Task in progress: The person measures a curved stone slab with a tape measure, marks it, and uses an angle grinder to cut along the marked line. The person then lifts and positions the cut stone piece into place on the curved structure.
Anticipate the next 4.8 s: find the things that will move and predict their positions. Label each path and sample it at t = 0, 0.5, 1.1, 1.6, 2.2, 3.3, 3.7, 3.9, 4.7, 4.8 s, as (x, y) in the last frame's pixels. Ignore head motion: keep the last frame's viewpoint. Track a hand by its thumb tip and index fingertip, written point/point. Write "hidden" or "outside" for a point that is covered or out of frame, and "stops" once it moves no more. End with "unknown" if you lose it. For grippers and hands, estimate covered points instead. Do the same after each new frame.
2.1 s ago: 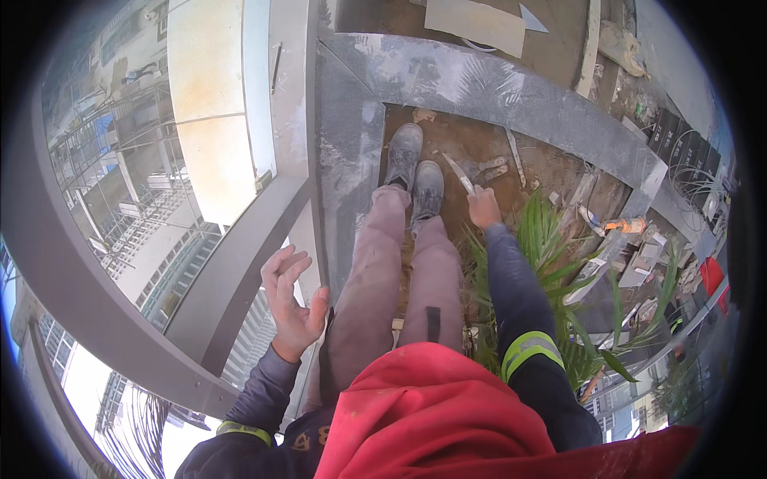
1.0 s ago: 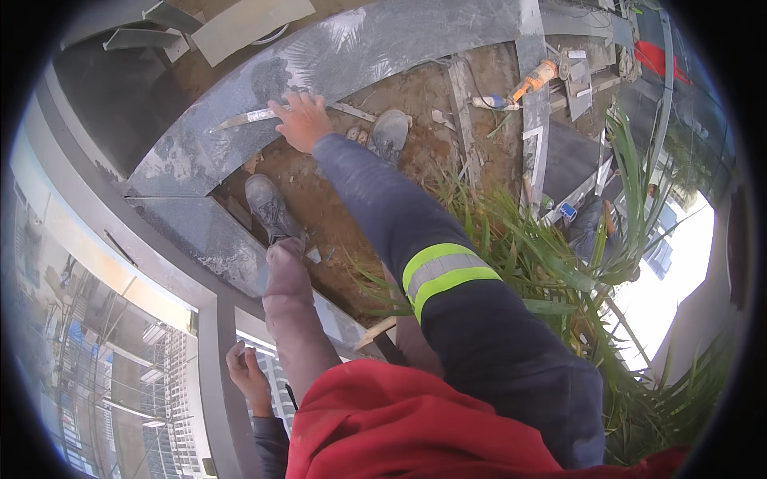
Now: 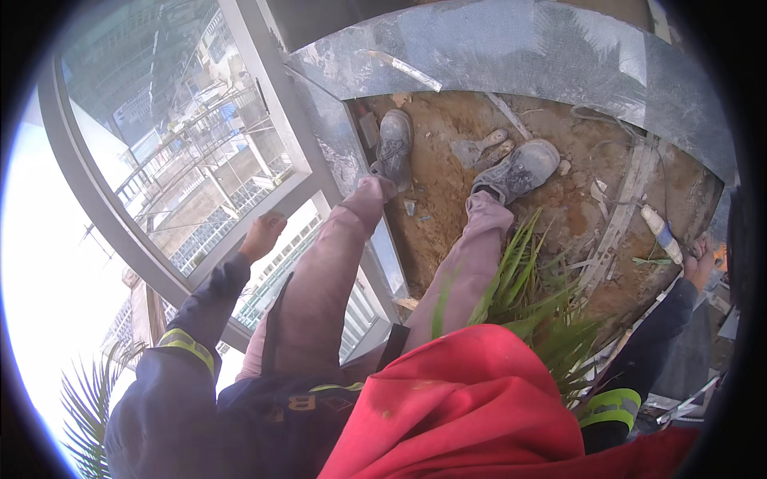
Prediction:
orange angle grinder: (720, 256) (658, 248) (212, 166) (252, 155) (295, 132) (308, 137) (309, 131) stops
left hand: (290, 219)/(288, 215) (346, 147)/(350, 131) (255, 137)/(280, 130) (290, 138)/(307, 133) (314, 111)/(326, 104) (313, 114)/(324, 104) (314, 106)/(325, 97) stops
right hand: (715, 246)/(713, 243) (617, 308)/(614, 307) (288, 212)/(294, 202) (320, 188)/(329, 173) (351, 151)/(361, 140) (350, 152)/(359, 136) (348, 145)/(357, 129) stops

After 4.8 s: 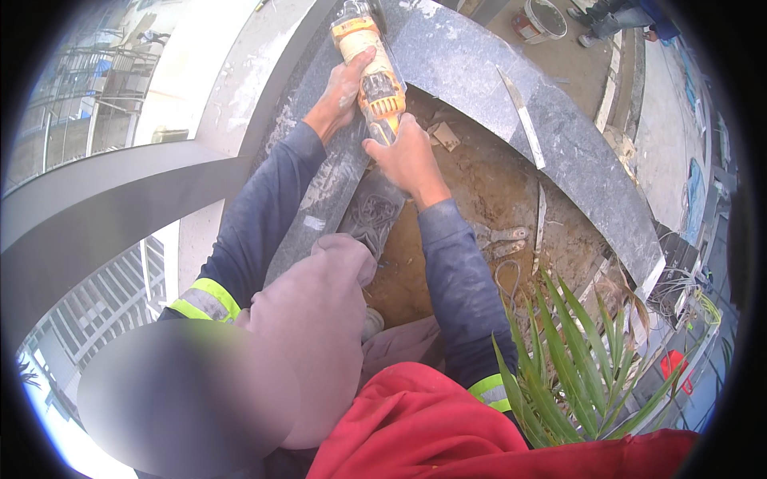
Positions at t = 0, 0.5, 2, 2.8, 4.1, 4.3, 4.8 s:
orange angle grinder: (370, 68) (372, 71) (378, 91) (381, 98) (384, 111) (385, 112) (386, 117)
left hand: (370, 51)/(381, 59) (371, 53)/(382, 62) (379, 73)/(389, 80) (383, 81)/(393, 89) (386, 93)/(395, 101) (389, 97)/(396, 103) (387, 99)/(396, 108)
right hand: (367, 144)/(395, 132) (368, 146)/(395, 135) (374, 167)/(400, 155) (377, 177)/(401, 164) (382, 191)/(408, 176) (383, 194)/(409, 180) (385, 200)/(411, 184)

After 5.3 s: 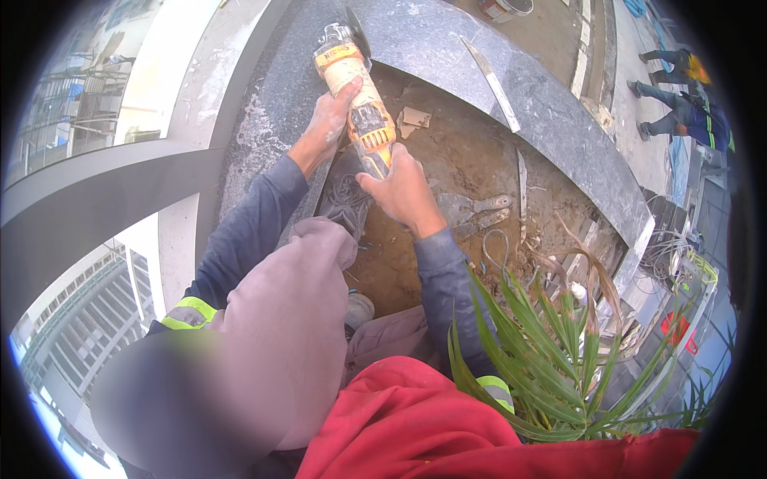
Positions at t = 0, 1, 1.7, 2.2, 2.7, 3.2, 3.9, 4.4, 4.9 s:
orange angle grinder: (356, 98) (355, 107) (353, 98) (343, 85) (346, 78) (342, 69) (346, 79) (351, 84) (352, 89)
left hand: (359, 82)/(366, 89) (354, 88)/(365, 98) (351, 80)/(360, 85) (341, 71)/(350, 71) (343, 60)/(355, 68) (338, 50)/(350, 57) (347, 59)/(357, 69) (352, 64)/(362, 74) (352, 69)/(362, 78)
right hand: (363, 177)/(388, 161) (363, 186)/(388, 168) (361, 178)/(385, 160) (355, 170)/(379, 149) (354, 158)/(378, 141) (350, 144)/(375, 129) (356, 153)/(381, 137) (360, 159)/(385, 145) (360, 166)/(386, 149)

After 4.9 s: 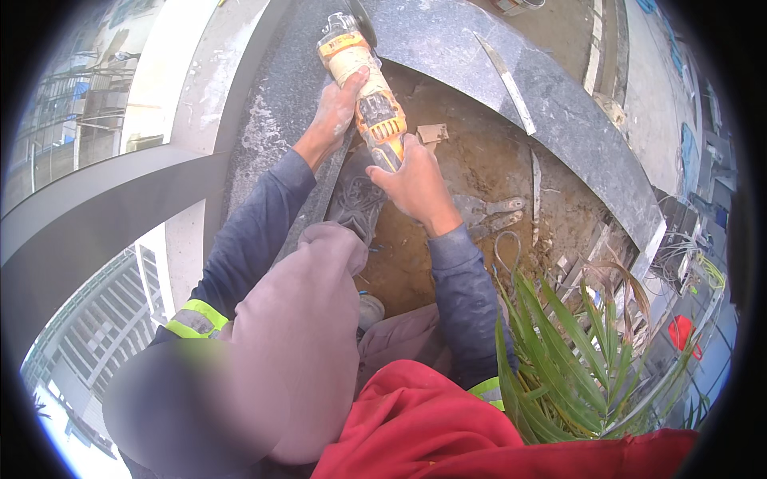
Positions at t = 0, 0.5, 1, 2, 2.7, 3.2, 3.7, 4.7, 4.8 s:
orange angle grinder: (363, 90) (366, 94) (367, 99) (367, 103) (332, 69) (316, 78) (332, 88) (335, 116) (336, 116)
left hand: (363, 69)/(374, 77) (365, 74)/(376, 82) (366, 78)/(378, 86) (369, 85)/(377, 90) (318, 49)/(335, 49) (301, 63)/(321, 62) (318, 78)/(335, 76) (329, 108)/(342, 99) (331, 108)/(345, 101)
right hand: (373, 171)/(399, 153) (375, 176)/(401, 157) (377, 181)/(403, 162) (377, 185)/(403, 166) (350, 167)/(380, 137) (332, 175)/(367, 133) (333, 168)/(367, 124) (331, 192)/(374, 137) (332, 192)/(375, 138)

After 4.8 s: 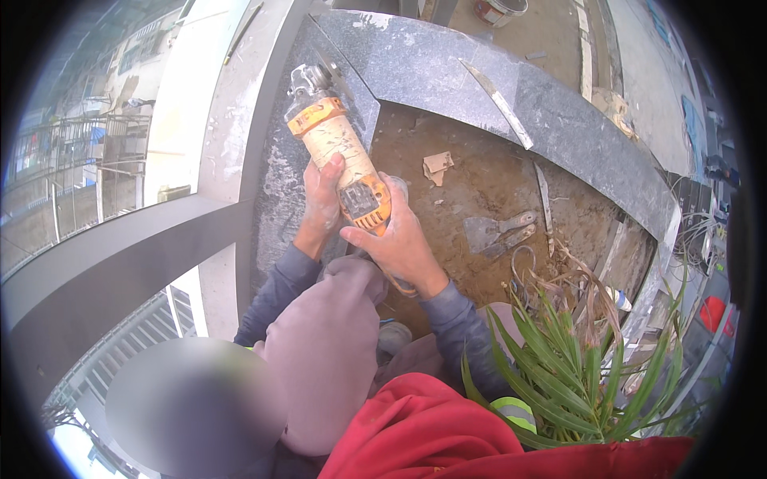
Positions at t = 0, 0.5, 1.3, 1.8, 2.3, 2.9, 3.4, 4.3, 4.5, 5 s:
orange angle grinder: (342, 162) (348, 164) (356, 146) (464, 112) (665, 232) (641, 148) (644, 199) (615, 153) (607, 169) (599, 167)
left hand: (335, 156)/(349, 146) (342, 158)/(354, 150) (351, 138)/(362, 130) (438, 66)/(462, 95) (581, 118)/(595, 158) (393, 238)/(387, 236) (354, 203)/(350, 199) (299, 209)/(278, 207) (291, 194)/(263, 192) (282, 202)/(267, 193)
right hand: (345, 231)/(380, 177) (347, 223)/(371, 175) (356, 201)/(370, 161) (462, 142)/(470, 129) unknown

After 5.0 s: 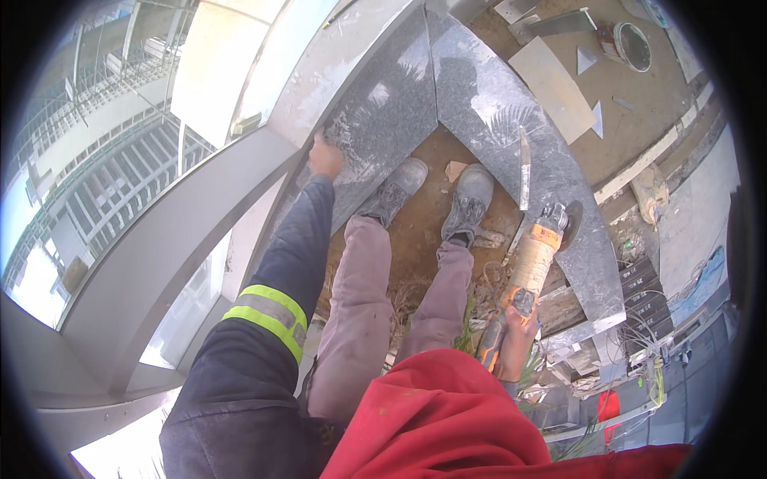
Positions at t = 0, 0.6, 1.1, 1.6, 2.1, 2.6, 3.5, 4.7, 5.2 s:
orange angle grinder: (527, 279) (519, 282) (513, 279) (539, 221) (548, 201) (548, 197) (551, 195) (553, 208) (553, 208)
left hand: (331, 143)/(321, 128) (346, 148)/(328, 129) (461, 266)/(460, 248) (473, 276)/(469, 268) (472, 274)/(466, 267) (472, 275)/(469, 268) (472, 277)/(468, 271) (327, 368)/(311, 334) (323, 401)/(319, 386)
right hand: (510, 308)/(520, 293) (501, 311)/(511, 297) (493, 307)/(504, 294) (525, 243)/(549, 230) (533, 223)/(562, 209) (537, 221)/(562, 206) (540, 213)/(574, 204) (505, 359)/(512, 349) (619, 332)/(626, 310)

